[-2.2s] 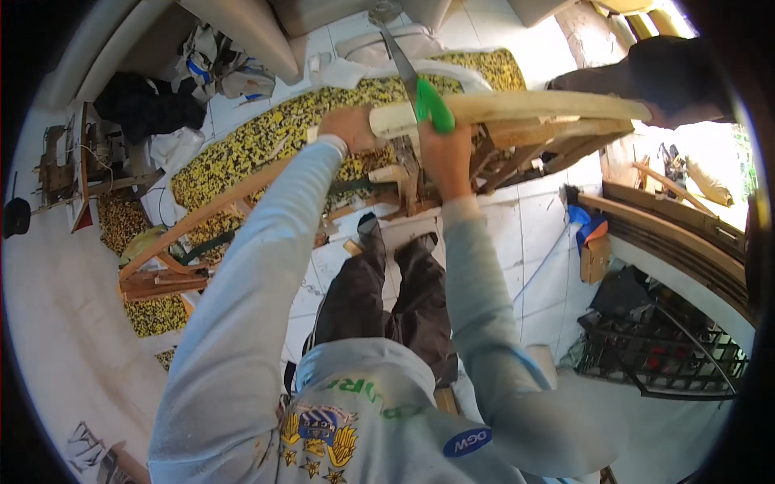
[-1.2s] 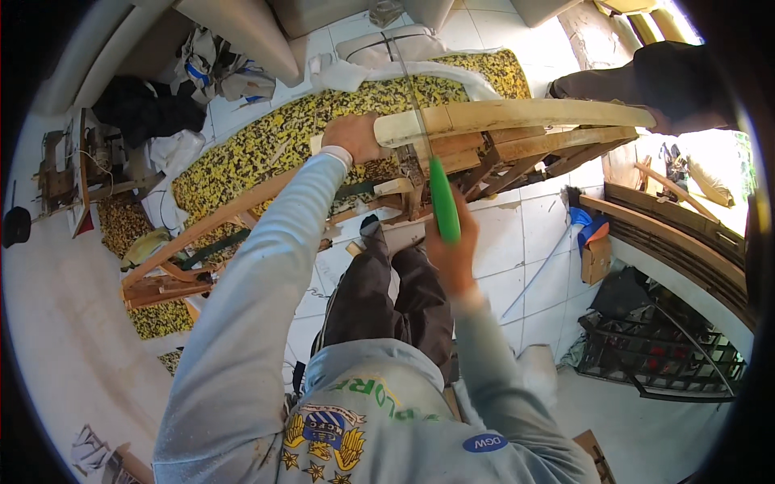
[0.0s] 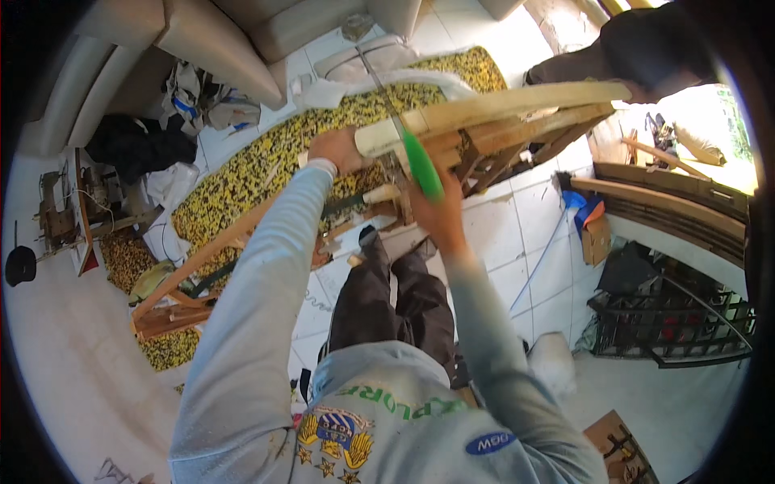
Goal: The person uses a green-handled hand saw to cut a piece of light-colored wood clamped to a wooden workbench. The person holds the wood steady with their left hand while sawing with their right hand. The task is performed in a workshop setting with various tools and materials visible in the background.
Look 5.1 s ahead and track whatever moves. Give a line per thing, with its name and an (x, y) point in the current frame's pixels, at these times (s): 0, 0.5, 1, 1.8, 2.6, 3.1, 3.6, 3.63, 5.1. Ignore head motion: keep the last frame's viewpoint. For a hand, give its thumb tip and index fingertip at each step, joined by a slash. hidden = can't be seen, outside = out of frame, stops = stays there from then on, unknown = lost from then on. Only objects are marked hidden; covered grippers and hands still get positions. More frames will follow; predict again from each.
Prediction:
green-handled hand saw: (401, 126) (403, 123) (401, 123) (402, 237) (453, 258) (444, 235) (446, 228) (447, 236) (426, 207)
left hand: (372, 156)/(355, 134) (372, 159)/(356, 137) (373, 156)/(356, 136) (375, 155)/(359, 136) (371, 169)/(353, 146) (379, 172)/(358, 149) (377, 169)/(357, 148) (377, 169)/(357, 148) (371, 162)/(352, 143)
right hand: (421, 193)/(423, 167) (419, 188)/(420, 166) (419, 192)/(420, 169) (422, 318)/(428, 266) (463, 314)/(467, 279) (456, 292)/(458, 256) (458, 291)/(460, 253) (466, 313)/(468, 275) (440, 264)/(441, 226)

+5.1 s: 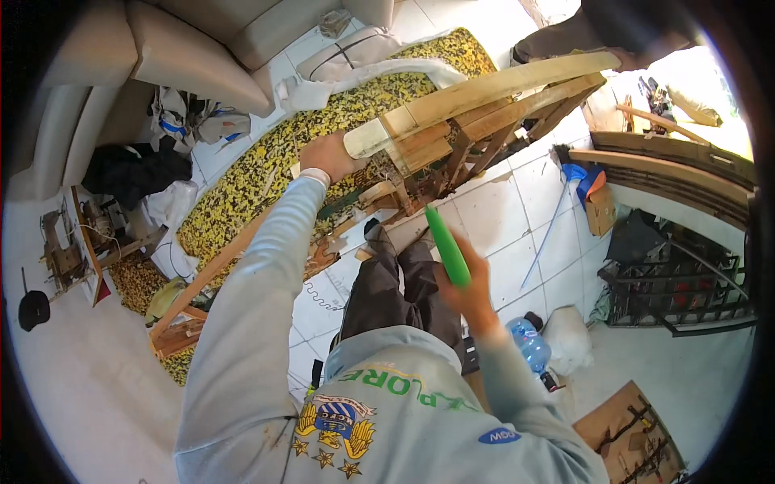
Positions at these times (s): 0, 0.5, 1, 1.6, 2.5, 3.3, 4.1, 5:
green-handled hand saw: (425, 203) (429, 204) (428, 191) (440, 211) (413, 167) (483, 159) (375, 35) (578, 36)
left hand: (369, 160)/(348, 142) (371, 160)/(349, 141) (369, 156)/(348, 138) (370, 159)/(351, 142) (372, 160)/(352, 141) (372, 164)/(341, 128) (363, 165)/(345, 133) (356, 166)/(321, 133)
right hand: (443, 258)/(442, 221) (451, 254)/(447, 225) (454, 243)/(451, 217) (459, 261)/(454, 234) (434, 232)/(434, 208) (648, 32)/(581, 3) outside outside

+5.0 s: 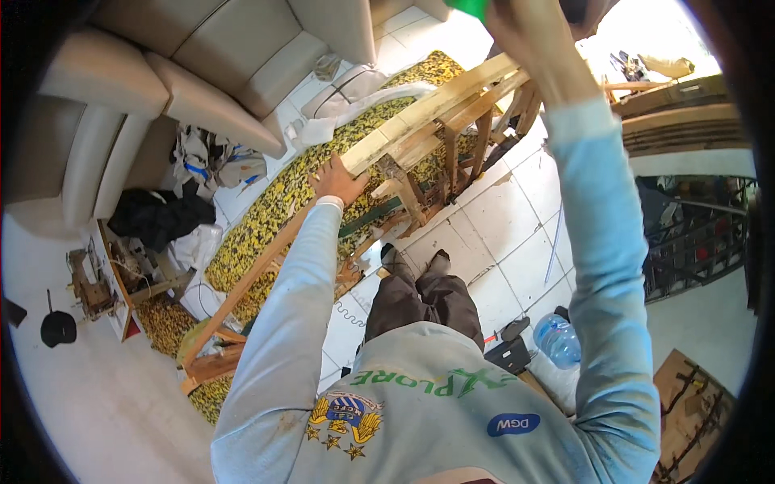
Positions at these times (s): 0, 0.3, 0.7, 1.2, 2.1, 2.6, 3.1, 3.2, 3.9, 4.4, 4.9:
green-handled hand saw: (466, 6) (452, 85) (400, 172) (414, 212) (398, 184) (394, 190) (396, 190) (421, 216) (370, 139) (369, 136) (363, 140)
left hand: (365, 176)/(331, 154) (359, 154)/(345, 147) (360, 146)/(344, 151) (363, 144)/(346, 157) (362, 145)/(345, 155) (360, 146)/(344, 158) (361, 146)/(346, 157) (360, 147)/(347, 160) stops
right hand: outside (483, 131)/(479, 132) (425, 223)/(423, 192) (439, 261)/(435, 226) (429, 235)/(426, 206) (422, 240)/(418, 209) (424, 238)/(420, 206) (443, 260)/(435, 228) (395, 184)/(390, 160) (402, 183)/(397, 159) (396, 180)/(391, 158)

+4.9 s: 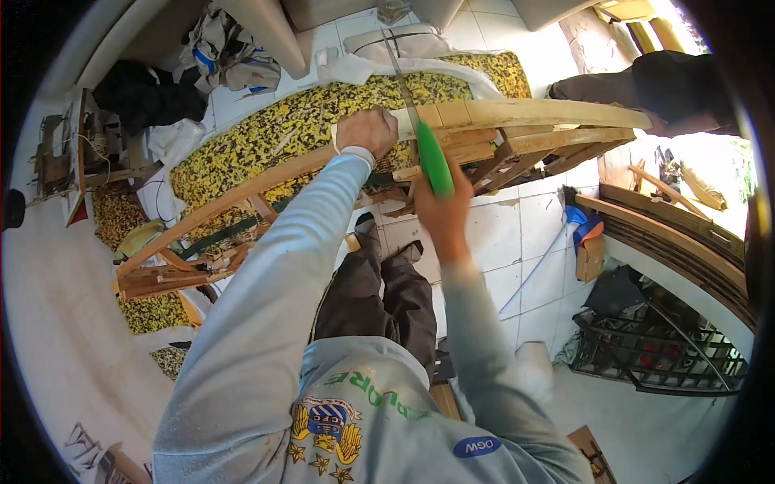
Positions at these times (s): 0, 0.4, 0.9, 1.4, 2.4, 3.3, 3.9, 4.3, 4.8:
green-handled hand saw: (413, 115) (436, 215) (435, 223) (439, 238) (436, 218) (437, 213) (446, 232) (420, 160) (405, 105)
left hand: (388, 112)/(378, 122) (383, 117)/(373, 126) (382, 115)/(372, 123) (382, 114)/(371, 124) (384, 117)/(372, 128) (386, 118)/(377, 127) (383, 113)/(373, 123) (382, 116)/(373, 124) (388, 152)/(375, 117)
right hand: (429, 178)/(435, 150) (448, 260)/(450, 237) (446, 263)/(449, 239) (449, 277)/(452, 255) (443, 269)/(451, 235) (452, 281)/(456, 249) (456, 285)/(460, 254) (432, 229)/(440, 196) (415, 163)/(423, 138)

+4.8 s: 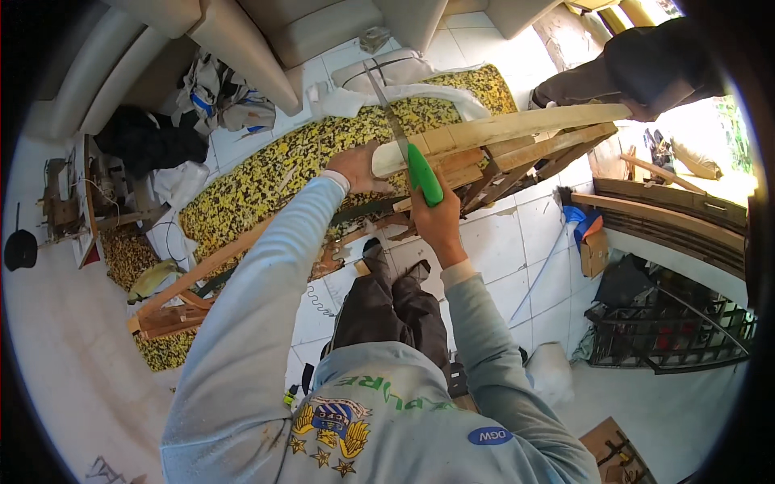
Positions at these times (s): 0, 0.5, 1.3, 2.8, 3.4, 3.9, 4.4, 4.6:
green-handled hand saw: (402, 139) (433, 212) (414, 162) (413, 165) (406, 124) (405, 118) (408, 112) (423, 197)
right hand: (416, 192)/(421, 169) (443, 271)/(445, 251) (430, 217)/(433, 197) (431, 218)/(434, 202) (421, 179)/(425, 167) (422, 173)/(426, 161) (415, 151)/(420, 143) (447, 247)/(447, 222)

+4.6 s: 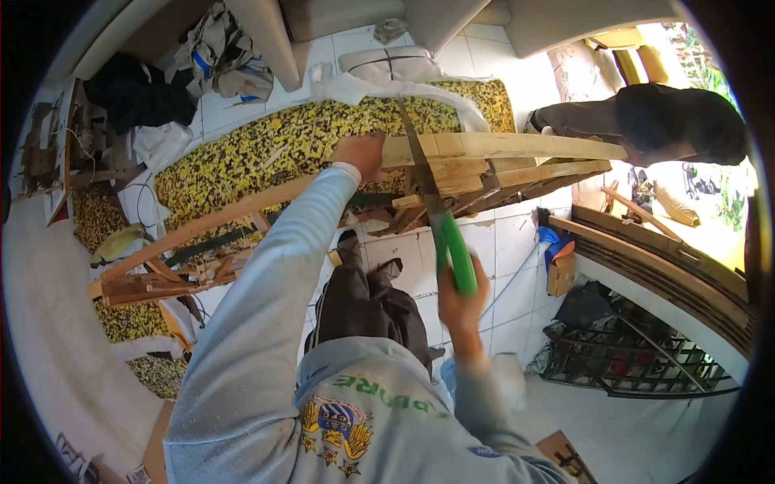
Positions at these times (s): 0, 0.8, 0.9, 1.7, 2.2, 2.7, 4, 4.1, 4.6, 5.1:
green-handled hand saw: (435, 206) (431, 128) (428, 130) (431, 238) (432, 250) (433, 244) (427, 181) (436, 251) (434, 246) (438, 245)
right hand: (449, 259)/(453, 235) (434, 190)/(440, 171) (431, 185)/(437, 167) (433, 283)/(442, 258) (434, 291)/(440, 273) (438, 286)/(442, 265) (431, 242)/(437, 221) (439, 282)/(443, 261) stops

